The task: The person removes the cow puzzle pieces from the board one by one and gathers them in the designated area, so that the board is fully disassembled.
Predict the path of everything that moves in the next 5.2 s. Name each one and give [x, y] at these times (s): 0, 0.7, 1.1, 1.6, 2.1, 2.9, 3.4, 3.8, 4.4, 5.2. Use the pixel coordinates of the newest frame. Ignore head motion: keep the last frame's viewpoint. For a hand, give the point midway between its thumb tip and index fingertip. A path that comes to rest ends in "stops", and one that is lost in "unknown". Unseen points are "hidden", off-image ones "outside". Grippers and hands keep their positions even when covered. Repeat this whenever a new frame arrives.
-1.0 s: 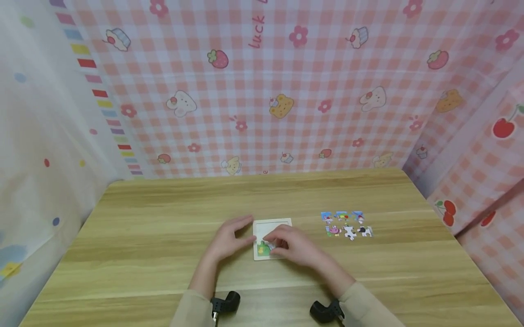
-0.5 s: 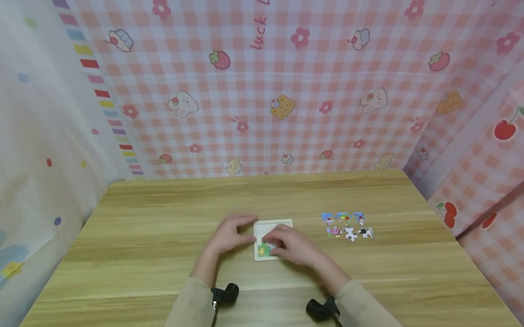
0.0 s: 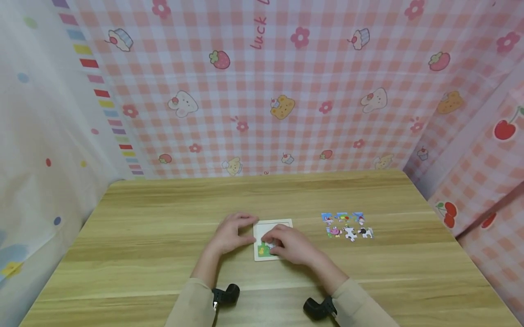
green puzzle piece with yellow figure: [264, 249] [264, 248] [264, 248] [264, 248] [264, 248] [289, 245] [326, 246] [339, 249] stops
right hand: [264, 243] [266, 243] [264, 241] [263, 241] [263, 240] [287, 236] [322, 237] [335, 241] stops

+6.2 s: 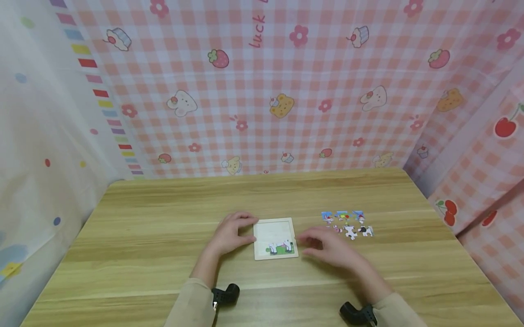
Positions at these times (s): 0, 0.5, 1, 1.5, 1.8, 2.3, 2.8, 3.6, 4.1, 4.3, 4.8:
right hand: [297, 243] [279, 244] [276, 244] [274, 245] [274, 246] [274, 246] [274, 246] [274, 245] [275, 244] stops

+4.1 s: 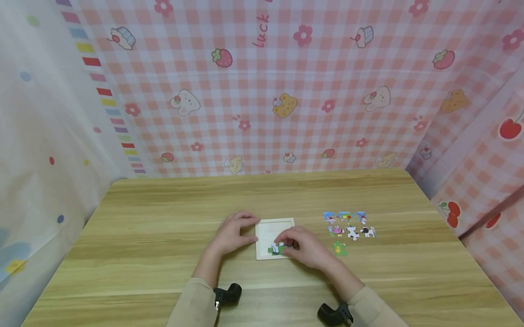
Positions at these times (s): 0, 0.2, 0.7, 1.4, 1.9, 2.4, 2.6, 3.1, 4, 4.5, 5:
puzzle piece with cow front legs: [277, 249] [277, 248] [278, 248] [305, 242] [332, 243] [352, 243] [356, 246] [358, 250] stops
right hand: [277, 244] [277, 243] [278, 241] [304, 237] [329, 236] [349, 237] [353, 239] [354, 241] [354, 240] [339, 242] [312, 248]

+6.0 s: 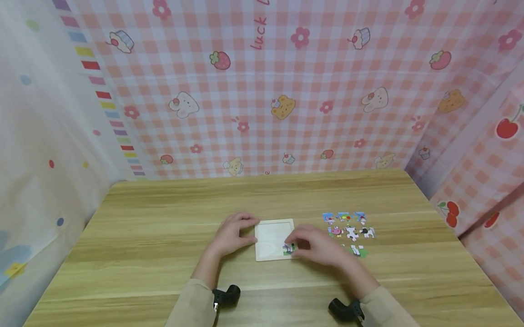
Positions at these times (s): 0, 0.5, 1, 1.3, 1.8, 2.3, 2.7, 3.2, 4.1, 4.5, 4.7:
corner puzzle piece with cow hind legs: [289, 249] [289, 249] [289, 248] [289, 248] [289, 248] [288, 247] [289, 248] [294, 245] [336, 243] [359, 246] [367, 245]
right hand: [286, 246] [283, 247] [283, 249] [284, 248] [284, 246] [284, 243] [284, 243] [290, 238] [330, 236] [352, 236] [359, 236]

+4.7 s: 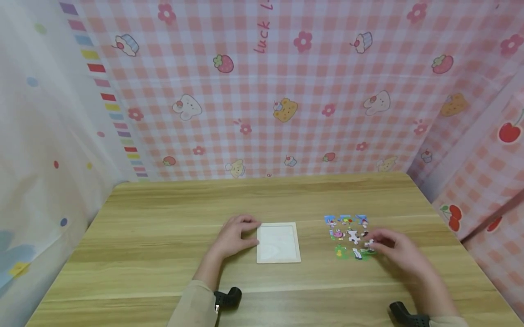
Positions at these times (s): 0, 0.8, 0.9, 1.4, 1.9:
corner puzzle piece with cow hind legs: [368, 248] [379, 253] [379, 253] [378, 252] hidden

